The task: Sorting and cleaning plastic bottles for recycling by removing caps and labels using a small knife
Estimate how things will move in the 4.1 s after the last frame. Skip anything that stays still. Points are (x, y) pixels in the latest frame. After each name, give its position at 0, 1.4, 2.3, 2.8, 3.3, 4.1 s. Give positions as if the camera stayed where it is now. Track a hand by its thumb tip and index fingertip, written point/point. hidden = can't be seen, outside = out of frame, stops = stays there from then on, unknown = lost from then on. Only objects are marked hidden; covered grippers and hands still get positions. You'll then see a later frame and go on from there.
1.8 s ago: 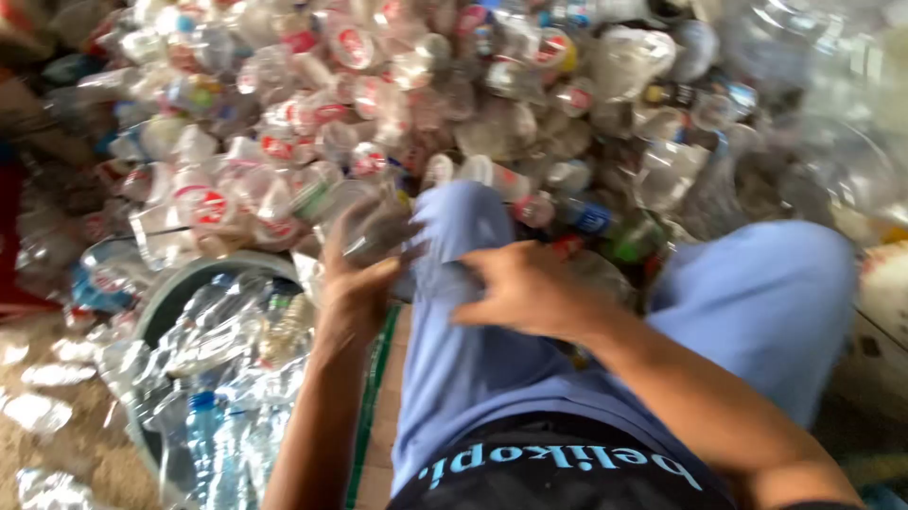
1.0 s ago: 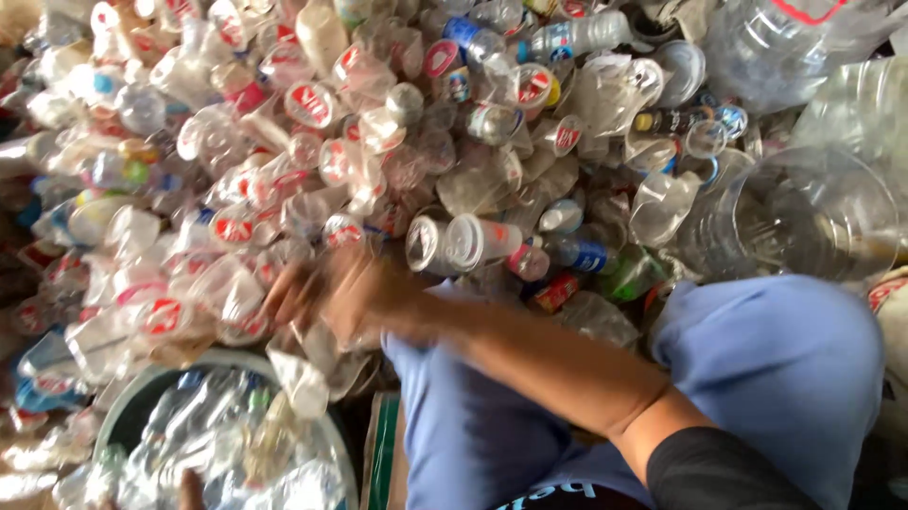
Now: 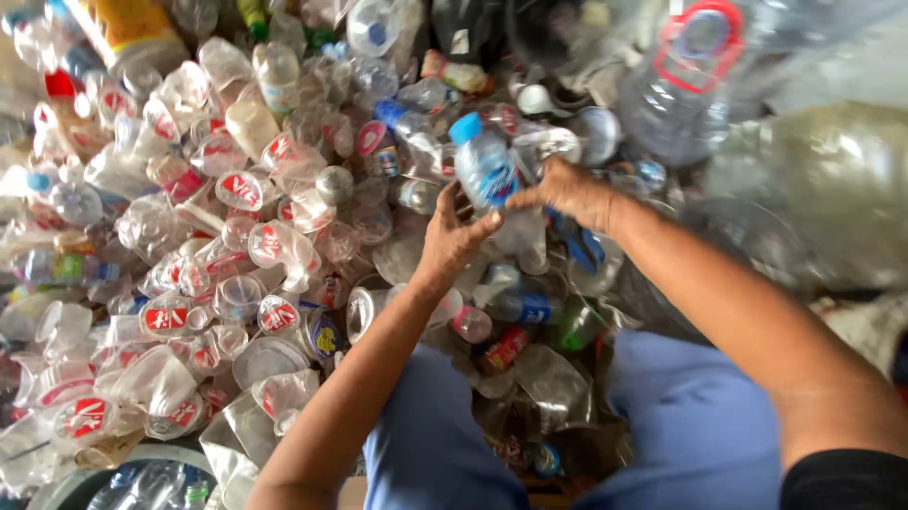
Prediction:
blue-handled knife: (575, 234) hidden outside hidden hidden hidden
small water bottle with blue neck: (492, 177) outside outside outside (606, 451) outside
left hand: (507, 217)/(464, 187) outside outside outside outside/(588, 410) outside
right hand: (499, 203)/(510, 187) outside outside outside outside/(760, 460) outside

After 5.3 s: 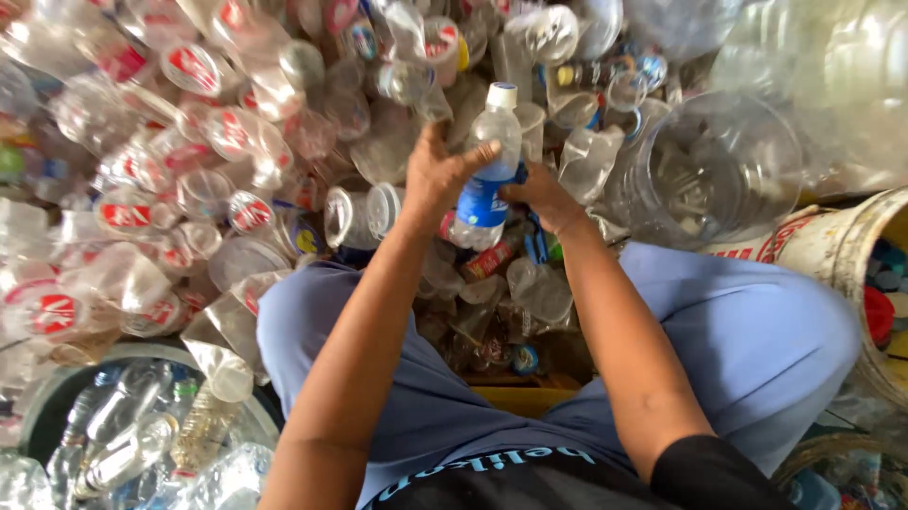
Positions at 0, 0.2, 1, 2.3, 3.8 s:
blue-handled knife: (518, 176) (567, 192) hidden outside (819, 368)
Pocari Sweat bottle: (487, 173) (482, 184) (508, 323) (853, 370) (865, 180)
white bottle cap: (501, 96) (516, 118) (622, 297) outside hidden
blue Pocari Sweat label: (482, 201) (477, 221) (484, 339) (777, 366) (845, 198)
left hand: (503, 146)/(454, 121) (533, 192)/(488, 143) (562, 357)/(581, 306) outside outside
right hand: (491, 196)/(496, 175) (536, 186)/(538, 185) (614, 298)/(618, 298) outside (817, 380)/(897, 350)

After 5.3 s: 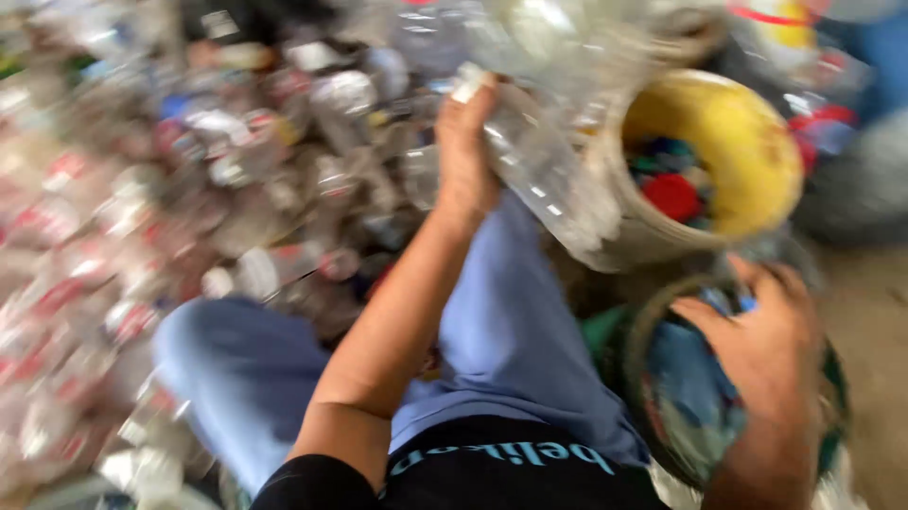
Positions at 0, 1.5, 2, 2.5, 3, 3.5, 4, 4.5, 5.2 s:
blue-handled knife: hidden (151, 202) (390, 89) (318, 170) (203, 69) (281, 158) (344, 187) (433, 227) (818, 306)
Pocari Sweat bottle: (177, 113) (177, 113) (177, 113) (177, 113) (177, 97) (168, 125) (263, 166) (289, 176) (757, 266)
blue Pocari Sweat label: (157, 107) (157, 107) (157, 107) (157, 107) (158, 91) (188, 134) (290, 184) (322, 195) (792, 281)
left hand: (484, 101)/(495, 87) outside (135, 190)/(138, 177) (135, 179)/(142, 166) (115, 184)/(120, 171) (150, 148)/(132, 158) (212, 132)/(207, 123) (218, 137)/(231, 121) (713, 186)/(728, 186)
right hand: (674, 317)/(722, 281) (107, 224)/(131, 220) (360, 82)/(373, 68) (307, 185)/(313, 171) (197, 104)/(227, 89) (243, 158)/(261, 158) (335, 170)/(334, 145) (433, 248)/(435, 218) (775, 300)/(782, 302)

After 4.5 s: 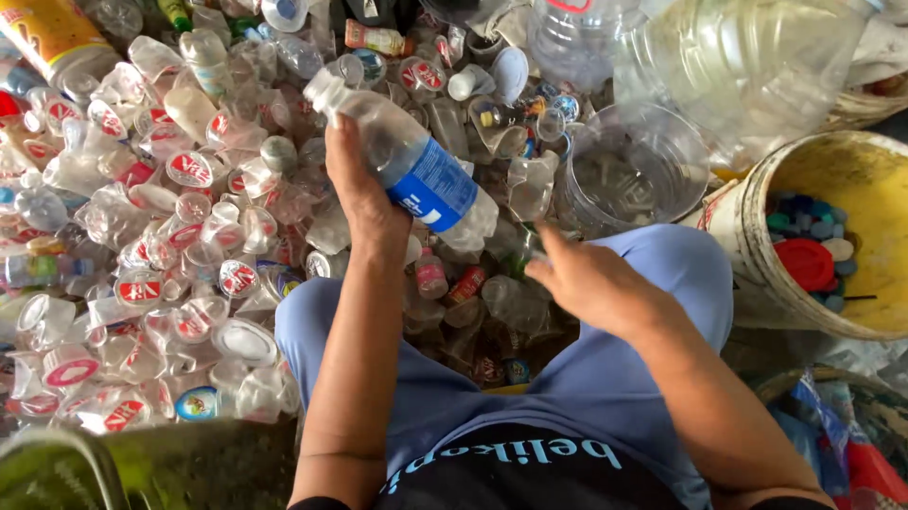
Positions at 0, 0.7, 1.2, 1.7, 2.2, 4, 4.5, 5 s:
blue-handled knife: (531, 234) outside outside hidden hidden (364, 263) (492, 217) (716, 152)
Pocari Sweat bottle: (407, 163) (899, 344) outside (856, 335) (320, 335) hidden hidden hidden
blue Pocari Sweat label: (433, 186) (851, 337) outside (830, 439) hidden hidden hidden (858, 422)
green perforated basket: (128, 475) (128, 475) (128, 475) (128, 475) (128, 475) hidden hidden (264, 493)
left hand: (349, 116)/(361, 101) (879, 249)/(892, 250) outside (840, 260)/(839, 223) (313, 364)/(262, 299) unknown
right hand: (528, 256)/(533, 225) outside outside (859, 478)/outside (391, 382)/(373, 317) (320, 247)/(324, 238) (459, 162)/(451, 163) (687, 133)/(687, 135)

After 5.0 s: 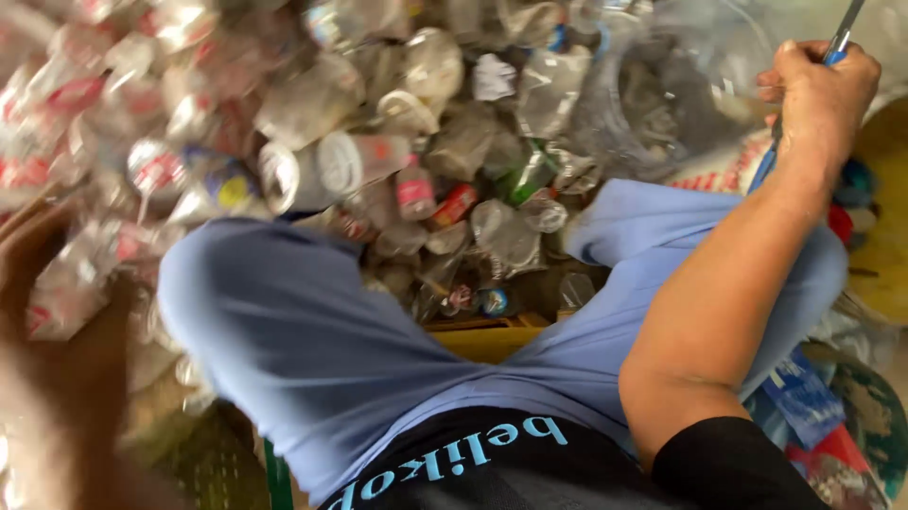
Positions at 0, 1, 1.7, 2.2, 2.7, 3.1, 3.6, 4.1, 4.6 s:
blue-handled knife: (816, 85) hidden hidden hidden hidden hidden hidden (542, 246) hidden
green plastic bottle: (531, 173) (484, 182) (253, 70) (437, 169) (437, 169) (437, 169) (437, 169) (437, 169) (352, 127)
left hand: (131, 284)/(75, 210) (417, 29)/outside outside outside outside outside outside outside outside
right hand: (790, 51)/(787, 54) (476, 178)/(487, 174) (300, 57)/(290, 50) (448, 51)/(473, 43) (406, 92)/(419, 54) (330, 112)/(332, 73) (407, 95)/(413, 82) (519, 185)/(516, 202) (349, 164)/(351, 167)

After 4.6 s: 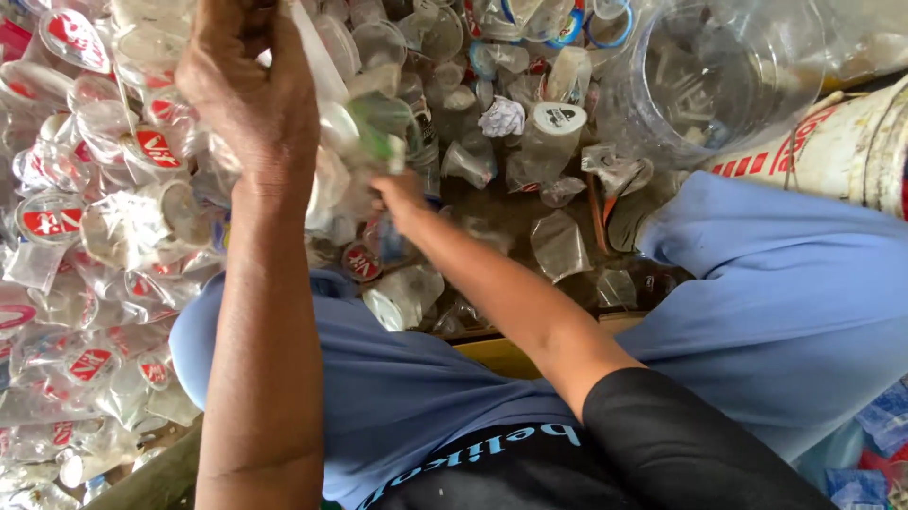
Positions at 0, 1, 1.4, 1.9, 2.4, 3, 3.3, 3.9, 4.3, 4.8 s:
blue-handled knife: hidden hidden hidden hidden (550, 159) (652, 271) (662, 267) (595, 163) (736, 219) outside
clear almond chocolate jar: hidden outside (407, 17) (396, 9) hidden hidden hidden hidden (413, 392) outside
green plastic bottle: (376, 127) (400, 62) (400, 62) hidden hidden hidden hidden hidden hidden hidden
left hand: outside outside outside (306, 19)/outside (480, 175)/(430, 10) (387, 142)/(444, 100) (412, 145)/(509, 107) (489, 179)/(403, 45) (314, 138)/(316, 48) (868, 167)/(820, 99)
right hand: (370, 180)/(373, 182) (435, 105)/(456, 90) (449, 94)/(477, 86) (442, 74)/(452, 72) (571, 17)/(549, 37) (648, 203)/(593, 181) (588, 251)/(607, 188) (567, 195)/(607, 94) (624, 277)/(635, 184) outside

